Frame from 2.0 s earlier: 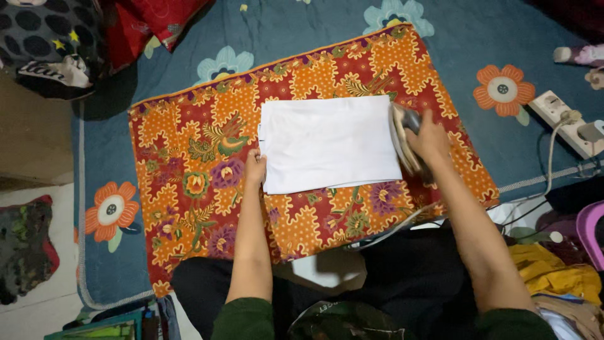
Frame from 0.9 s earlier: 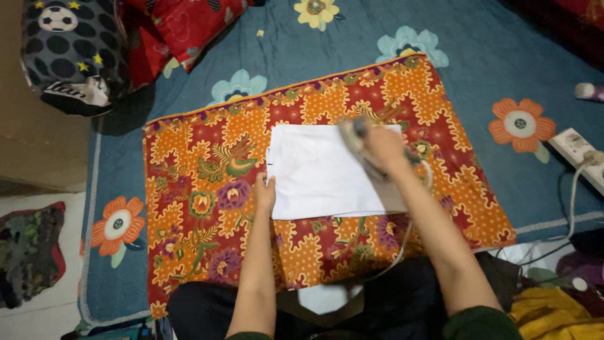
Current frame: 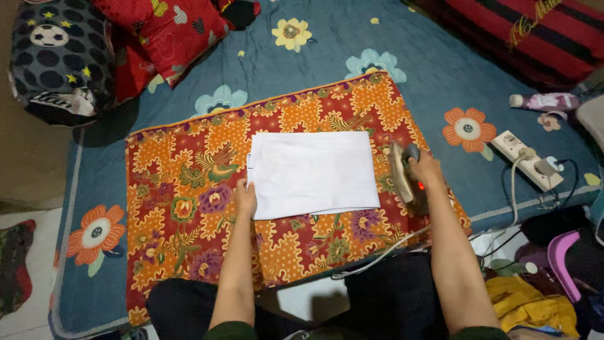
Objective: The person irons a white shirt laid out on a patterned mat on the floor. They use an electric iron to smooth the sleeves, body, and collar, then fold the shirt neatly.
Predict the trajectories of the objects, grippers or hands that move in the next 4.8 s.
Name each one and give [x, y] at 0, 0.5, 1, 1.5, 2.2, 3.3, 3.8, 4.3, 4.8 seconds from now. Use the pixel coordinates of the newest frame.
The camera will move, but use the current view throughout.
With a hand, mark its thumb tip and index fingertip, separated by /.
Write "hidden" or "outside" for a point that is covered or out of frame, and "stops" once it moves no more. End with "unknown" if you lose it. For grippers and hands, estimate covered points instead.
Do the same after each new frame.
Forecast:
electric iron: [408, 176] [422, 161] [422, 161] [422, 161] [419, 158] [295, 114] [307, 115] [326, 135] [301, 120]
folded white shirt: [313, 174] [313, 174] [313, 169] [309, 131] [311, 162] stops
left hand: [252, 180]/[247, 178] [284, 197]/[275, 185] [297, 171]/[285, 171] [264, 139]/[286, 143] [280, 183]/[269, 169] [277, 174]/[274, 164] stops
right hand: [408, 157]/[419, 147] [388, 165]/[386, 159] [354, 153]/[349, 146] [324, 176]/[299, 166] [400, 165]/[404, 160] [296, 98]/[304, 93] [304, 100]/[315, 93] [336, 128]/[339, 114] [317, 127]/[316, 102]

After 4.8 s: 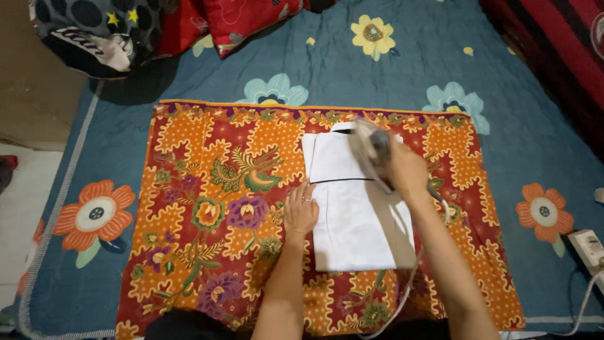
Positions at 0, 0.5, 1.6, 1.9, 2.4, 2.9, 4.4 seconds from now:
electric iron: [375, 154] [328, 167] [413, 233] [438, 253] [352, 269] [349, 261] [392, 294]
left hand: [314, 200]/[313, 184] [314, 200]/[311, 185] [314, 201]/[312, 184] [312, 195]/[308, 183] [306, 178]/[301, 173] [305, 175]/[309, 186] [309, 210]/[305, 189]
right hand: [383, 162]/[393, 134] [333, 155]/[337, 144] [418, 212]/[431, 207] [434, 224]/[450, 212] [348, 238]/[345, 223] [349, 235]/[342, 219] [378, 252]/[382, 236]

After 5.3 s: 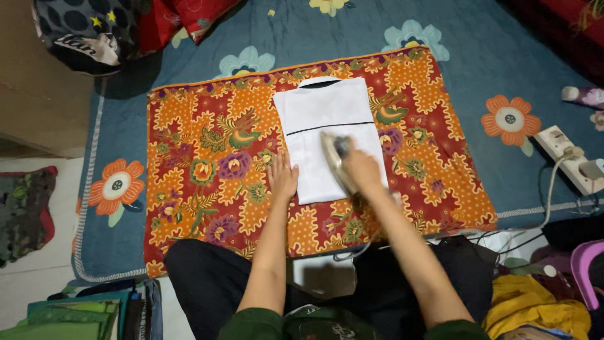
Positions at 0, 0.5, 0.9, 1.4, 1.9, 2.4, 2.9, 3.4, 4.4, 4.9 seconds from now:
electric iron: [341, 164] [388, 161] [370, 134] [374, 106] [401, 125] [308, 120] [323, 151] [315, 159] [381, 157] [358, 158]
left hand: [296, 167]/[284, 152] [297, 168]/[284, 152] [297, 168]/[287, 154] [296, 168]/[287, 153] [297, 170]/[288, 156] [298, 173]/[288, 159] [297, 172]/[288, 158] [297, 172]/[286, 158] [296, 170]/[285, 155] [295, 172]/[290, 175]
right hand: [350, 159]/[352, 137] [399, 150]/[405, 137] [378, 128]/[382, 118] [382, 86]/[388, 79] [397, 108]/[411, 95] [313, 107]/[312, 96] [320, 144]/[325, 128] [320, 147]/[317, 133] [391, 144]/[397, 134] [364, 156]/[368, 138]

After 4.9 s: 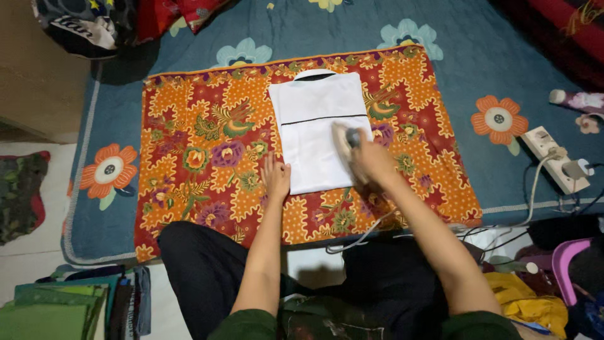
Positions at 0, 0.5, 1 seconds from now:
electric iron: [351, 152] [415, 161] [443, 146]
left hand: [289, 165]/[284, 168] [288, 167]/[284, 169] [301, 170]/[292, 166]
right hand: [357, 151]/[362, 133] [421, 148]/[430, 133] [410, 151]/[408, 141]

